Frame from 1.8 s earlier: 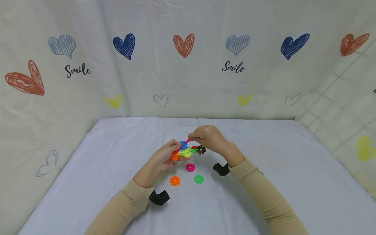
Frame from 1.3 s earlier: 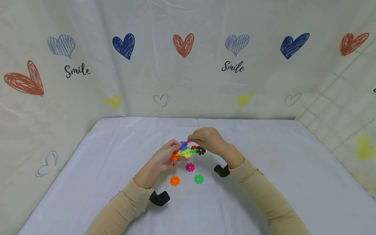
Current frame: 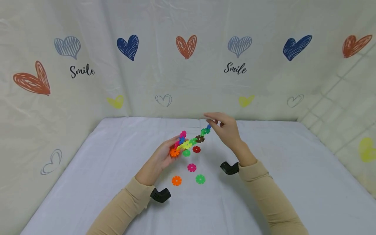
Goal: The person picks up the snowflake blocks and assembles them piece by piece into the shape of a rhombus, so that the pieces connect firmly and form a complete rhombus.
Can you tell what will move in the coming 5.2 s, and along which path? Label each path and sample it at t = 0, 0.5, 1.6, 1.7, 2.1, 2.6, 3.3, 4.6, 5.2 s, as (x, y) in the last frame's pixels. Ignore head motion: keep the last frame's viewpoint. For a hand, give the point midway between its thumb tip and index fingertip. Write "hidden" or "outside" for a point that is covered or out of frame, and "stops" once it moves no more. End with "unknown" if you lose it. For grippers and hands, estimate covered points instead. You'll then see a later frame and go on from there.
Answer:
multicolored snowflake block assembly: (187, 144) (184, 142) (176, 141) (177, 141) (177, 142) (178, 143) (181, 145) (184, 149) (183, 149)
pink snowflake block: (183, 134) (178, 132) (169, 131) (169, 132) (171, 132) (172, 133) (175, 134) (180, 138) (182, 139)
red snowflake block: (196, 149) (196, 149) (196, 150) (196, 149) (199, 145) (209, 128) (191, 123) (184, 132) (185, 133)
left hand: (185, 137) (181, 135) (174, 130) (174, 130) (175, 131) (178, 132) (179, 133) (186, 137) (187, 138)
right hand: (211, 119) (216, 127) (202, 150) (203, 150) (206, 143) (216, 127) (198, 121) (190, 130) (191, 131)

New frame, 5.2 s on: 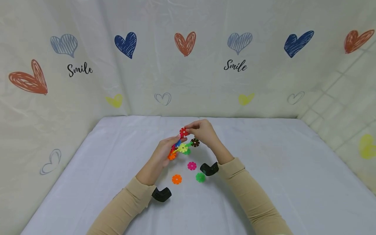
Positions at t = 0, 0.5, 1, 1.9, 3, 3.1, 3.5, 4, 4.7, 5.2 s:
pink snowflake block: (181, 138) (179, 136) (174, 133) (172, 133) (171, 135) (171, 135) (173, 137) (174, 137) (177, 138) (178, 139)
red snowflake block: (184, 132) (182, 130) (175, 126) (174, 126) (173, 129) (173, 129) (175, 131) (177, 131) (180, 133) (180, 133)
green snowflake block: (201, 177) (201, 177) (201, 177) (201, 177) (200, 172) (201, 168) (204, 154) (198, 132) (190, 130) (188, 131)
left hand: (187, 136) (184, 134) (178, 131) (176, 130) (175, 132) (176, 132) (179, 134) (180, 134) (182, 136) (183, 135)
right hand: (190, 129) (191, 123) (201, 125) (205, 177) (206, 170) (207, 165) (211, 152) (206, 132) (198, 130) (196, 132)

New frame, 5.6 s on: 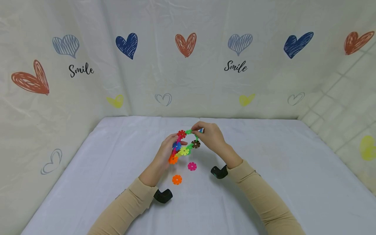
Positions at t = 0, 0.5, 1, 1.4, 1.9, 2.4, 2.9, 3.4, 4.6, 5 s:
multicolored snowflake block assembly: (184, 151) (185, 151) (186, 153) (184, 156) (187, 158) (185, 161) (185, 157) (185, 155) (182, 151) (182, 151)
pink snowflake block: (179, 140) (179, 142) (179, 144) (178, 145) (178, 147) (176, 150) (173, 147) (174, 147) (171, 145) (171, 146)
red snowflake block: (182, 134) (182, 136) (182, 138) (181, 139) (180, 142) (178, 144) (175, 141) stops
green snowflake block: (189, 132) (188, 133) (187, 135) (187, 136) (184, 137) (182, 137) (178, 135) (179, 134) (175, 133) (176, 133)
right hand: (197, 132) (196, 133) (195, 135) (194, 136) (192, 135) (192, 135) (202, 148) (200, 146) (198, 163) (196, 168)

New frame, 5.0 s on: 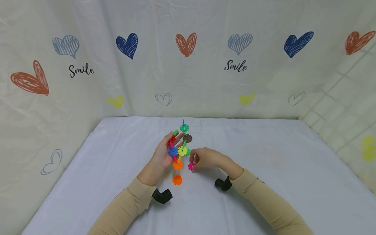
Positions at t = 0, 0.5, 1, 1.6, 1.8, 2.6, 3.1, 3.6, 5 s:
multicolored snowflake block assembly: (182, 151) (182, 151) (183, 152) (185, 156) stops
pink snowflake block: (172, 146) (172, 146) (173, 146) (176, 149) stops
red snowflake block: (173, 140) (173, 140) (175, 140) (177, 143) stops
green snowflake block: (176, 133) (176, 133) (177, 133) (182, 135) (182, 136) (184, 137) (184, 137) (185, 139) (183, 136)
pink snowflake block: (192, 166) (192, 166) (199, 156) (198, 137) (194, 135) (190, 132) (189, 133) (190, 135) (187, 132)
left hand: (180, 131) (180, 132) (183, 133) (187, 136) (187, 136) (188, 137) (190, 138) (191, 139) (188, 137)
right hand: (196, 167) (198, 167) (204, 155) (204, 134) (200, 133) (196, 130) (195, 131) (196, 132) (197, 127)

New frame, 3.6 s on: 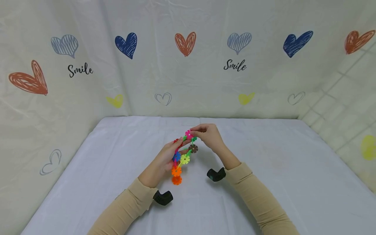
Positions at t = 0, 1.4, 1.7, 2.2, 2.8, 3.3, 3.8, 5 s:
multicolored snowflake block assembly: (184, 159) (185, 157) (185, 155) (181, 149) (177, 147) (180, 150) (181, 151) (186, 160)
pink snowflake block: (177, 151) (176, 149) (175, 148) (169, 144) (166, 141) (169, 144) (169, 145) (177, 151)
red snowflake block: (178, 144) (178, 142) (176, 142) (170, 138) (166, 136) (169, 138) (170, 139) (177, 143)
green snowflake block: (184, 138) (183, 136) (179, 135) (173, 130) (168, 128) (171, 130) (173, 132) (183, 139)
pink snowflake block: (189, 134) (186, 131) (183, 130) (176, 126) (170, 124) (174, 126) (176, 128) (188, 136)
green snowflake block: (188, 152) (188, 152) (188, 152) (188, 152) (186, 150) (188, 149) (194, 138) (192, 128)
left hand: (190, 139) (188, 136) (184, 135) (177, 130) (173, 127) (176, 128) (177, 129) (191, 139)
right hand: (195, 132) (196, 127) (200, 126) (195, 143) (190, 152) (192, 152) (199, 138) (199, 128)

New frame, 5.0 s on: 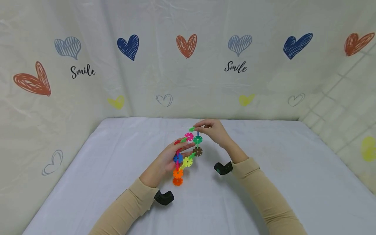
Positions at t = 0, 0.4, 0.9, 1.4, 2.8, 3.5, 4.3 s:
multicolored snowflake block assembly: (187, 161) (186, 163) (186, 164) (188, 168) (188, 171) (182, 157) (171, 142)
pink snowflake block: (178, 152) (178, 153) (177, 154) (178, 161) (177, 164) (169, 154) (158, 145)
red snowflake block: (178, 144) (178, 144) (178, 146) (179, 155) (179, 159) (168, 148) (154, 140)
green snowflake block: (184, 140) (183, 140) (184, 141) (183, 147) (182, 152) (171, 141) (154, 133)
pink snowflake block: (189, 136) (189, 138) (189, 138) (188, 143) (189, 148) (174, 135) (156, 127)
green snowflake block: (193, 129) (195, 133) (195, 134) (193, 138) (192, 143) (177, 130) (156, 120)
left hand: (192, 140) (192, 140) (192, 141) (193, 141) (192, 146) (178, 132) (158, 125)
right hand: (200, 128) (202, 131) (202, 133) (199, 138) (199, 142) (202, 142) (190, 181)

